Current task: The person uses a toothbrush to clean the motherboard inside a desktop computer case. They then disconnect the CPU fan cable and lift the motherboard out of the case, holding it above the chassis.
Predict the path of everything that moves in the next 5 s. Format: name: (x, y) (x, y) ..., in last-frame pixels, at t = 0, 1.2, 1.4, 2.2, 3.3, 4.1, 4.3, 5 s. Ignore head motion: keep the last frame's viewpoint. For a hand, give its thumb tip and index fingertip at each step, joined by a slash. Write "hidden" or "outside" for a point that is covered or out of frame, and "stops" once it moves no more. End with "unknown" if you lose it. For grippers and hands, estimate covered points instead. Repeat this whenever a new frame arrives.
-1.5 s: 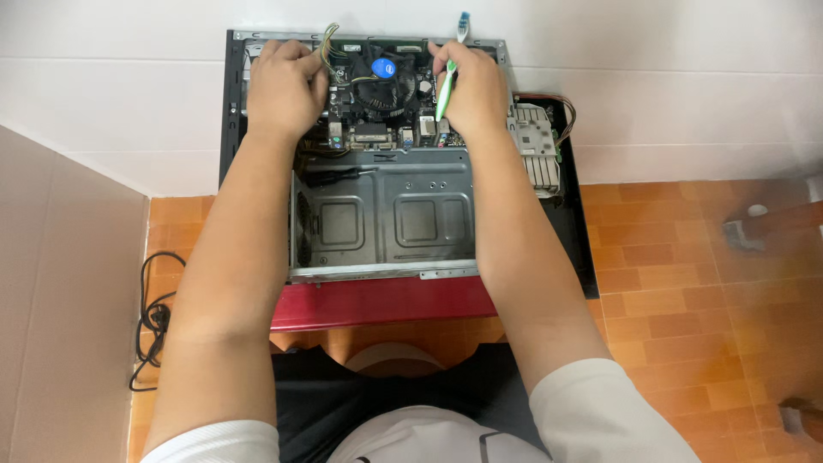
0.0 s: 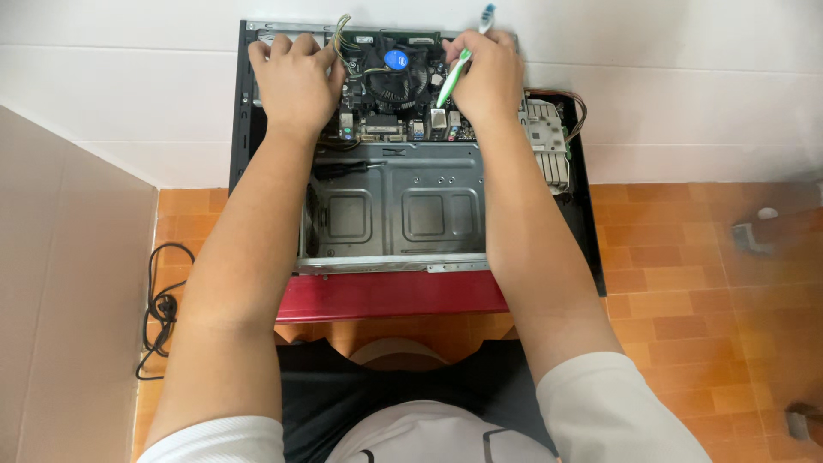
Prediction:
green and white toothbrush: (463, 59) (451, 44) (452, 45) (452, 46) (462, 42) (636, 89) (659, 156) (616, 211)
green RAM stick: (393, 40) (393, 40) (393, 40) (392, 38) (394, 21) (579, 47) (600, 98) (585, 168)
left hand: (335, 56)/(332, 56) (330, 60)/(330, 51) (333, 59)/(332, 48) (327, 63)/(331, 45) (321, 66)/(342, 10) (331, 59)/(338, 27) stops
right hand: (459, 62)/(447, 62) (459, 57)/(442, 49) (458, 57)/(443, 52) (448, 47)/(446, 49) (447, 14)/(458, 30) (608, 57)/(626, 85) (636, 125)/(655, 154) (608, 190)/(610, 212)

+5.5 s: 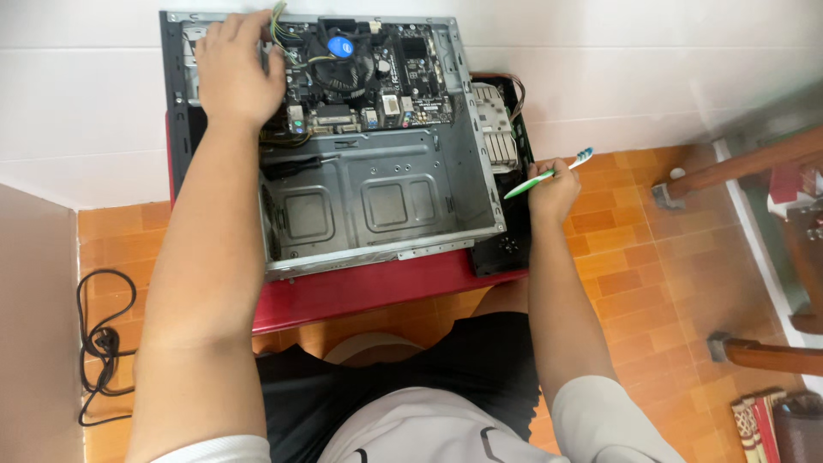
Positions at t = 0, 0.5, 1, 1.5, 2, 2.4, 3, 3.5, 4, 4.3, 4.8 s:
green and white toothbrush: (548, 174) (586, 137) (421, 198) (332, 205) (318, 218) (332, 210) stops
left hand: (274, 52)/(274, 20) (257, 56)/(266, 7) (257, 48)/(263, 12) (262, 43)/(261, 36) (264, 43)/(262, 33) (261, 33)/(254, 20) (271, 18)/(262, 38) (327, 96)/(301, 88) (316, 92)/(301, 84) stops
right hand: (537, 168)/(540, 173) (592, 108)/(570, 115) (388, 210)/(386, 216) (335, 212)/(324, 219) (316, 210)/(300, 219) (362, 48)/(347, 44) (379, 62)/(389, 76) (381, 58)/(390, 74) (371, 93)/(361, 50) (360, 116)/(353, 46) (371, 84)/(371, 50)

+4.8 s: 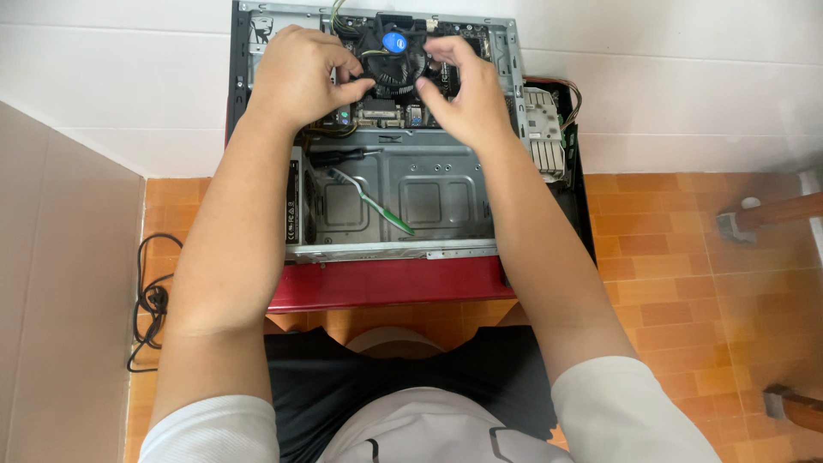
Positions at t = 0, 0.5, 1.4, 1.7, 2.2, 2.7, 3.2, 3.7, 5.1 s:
left hand: (369, 80)/(354, 79) (369, 81)/(351, 77) (371, 83)/(355, 75) (370, 83)/(356, 75) (366, 82)/(354, 71) (369, 82)/(356, 71) (371, 83)/(356, 72) (371, 83)/(357, 73) (378, 90)/(351, 59)
right hand: (422, 82)/(425, 48) (420, 89)/(425, 82) (420, 93)/(427, 88) (422, 86)/(428, 89) (420, 78)/(424, 78) (443, 48)/(436, 50) (431, 37)/(415, 27) stops

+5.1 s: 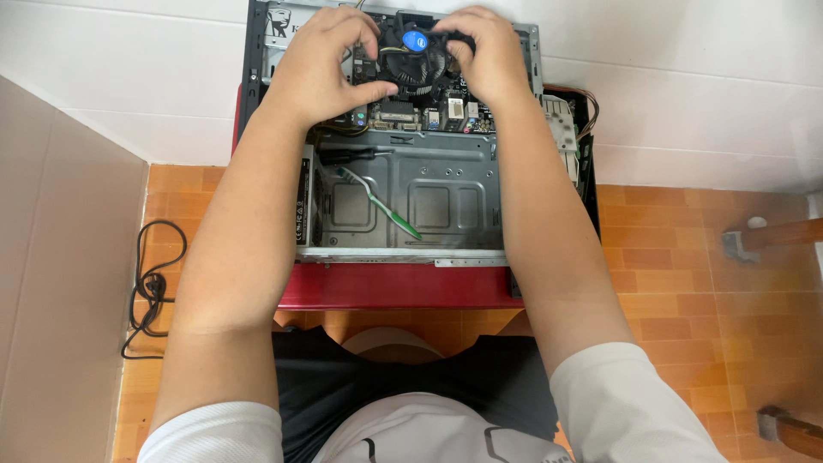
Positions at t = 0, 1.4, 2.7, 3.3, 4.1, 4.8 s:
left hand: (396, 90)/(370, 57) (374, 33)/(385, 32) (374, 36)/(384, 30) (376, 38)/(384, 29) (371, 31)/(390, 23) (372, 30)/(383, 19)

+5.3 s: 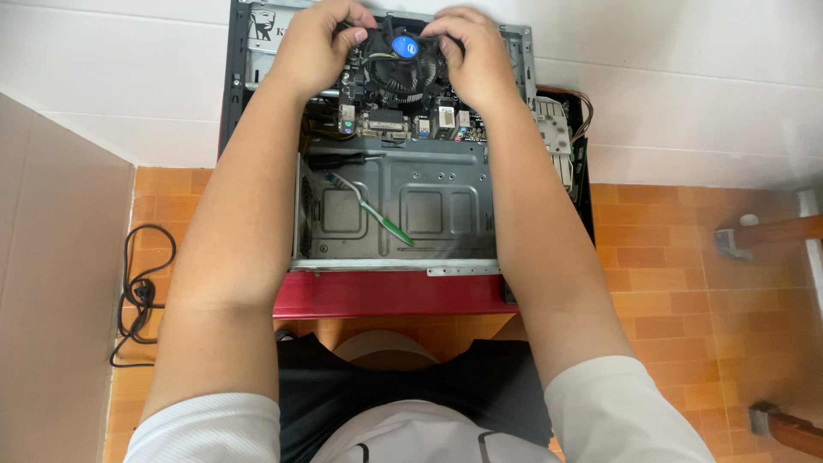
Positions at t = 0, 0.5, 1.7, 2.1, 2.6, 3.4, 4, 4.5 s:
right hand: (449, 39)/(424, 35) (442, 37)/(427, 34) (447, 47)/(429, 33) (446, 47)/(422, 35) (443, 40)/(425, 33) (445, 41)/(422, 36) (422, 42)/(420, 36) (423, 40)/(422, 42)

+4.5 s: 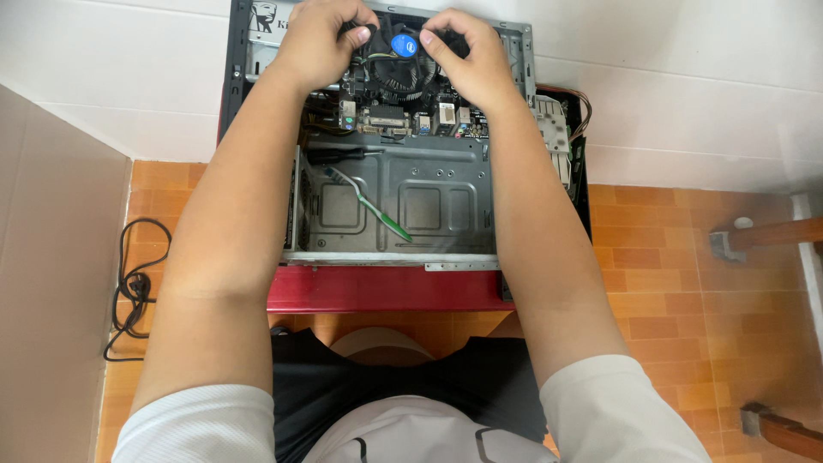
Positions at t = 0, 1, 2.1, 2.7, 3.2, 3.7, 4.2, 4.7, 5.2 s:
left hand: (366, 31)/(374, 27) (365, 39)/(373, 30) (368, 39)/(380, 31) (370, 45)/(376, 38) (368, 45)/(375, 40) (371, 30)/(377, 32) (368, 28)/(375, 31) (369, 27)/(373, 33) (369, 12)/outside

